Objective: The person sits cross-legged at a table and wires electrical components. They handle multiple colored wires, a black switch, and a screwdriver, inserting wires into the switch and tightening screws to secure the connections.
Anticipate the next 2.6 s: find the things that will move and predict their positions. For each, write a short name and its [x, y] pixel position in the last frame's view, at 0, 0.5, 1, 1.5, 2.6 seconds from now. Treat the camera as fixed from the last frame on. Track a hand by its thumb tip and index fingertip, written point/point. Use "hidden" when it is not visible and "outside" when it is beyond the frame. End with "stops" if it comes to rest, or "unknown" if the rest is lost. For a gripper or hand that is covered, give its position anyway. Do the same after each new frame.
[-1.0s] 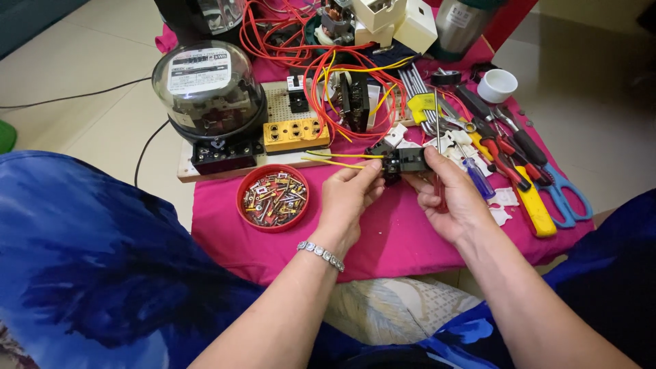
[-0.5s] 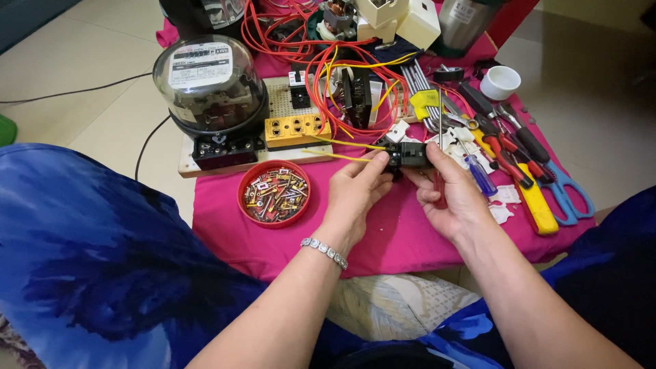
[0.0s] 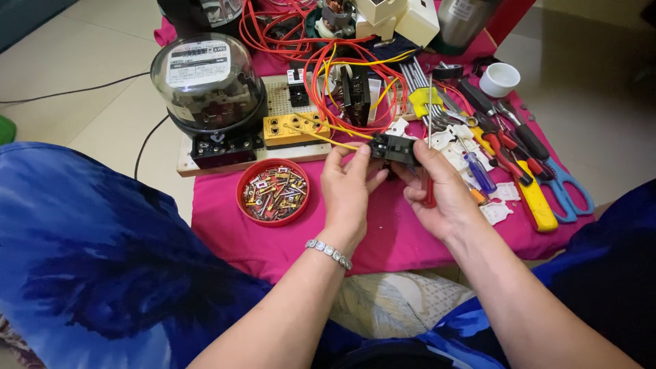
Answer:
black switch with yellow wires: [394, 150] [366, 154] [351, 162] stops
red-handled screwdriver: [429, 142] [380, 146] [375, 158] stops
left hand: [363, 147]/[363, 141] [353, 131]/[349, 129] [344, 144]/[342, 141] [343, 143]/[344, 141] [347, 142]/[348, 138]
right hand: [419, 138]/[421, 149] [379, 167]/[381, 159] [379, 178]/[381, 166] [369, 182]/[370, 164] [371, 183]/[375, 162]

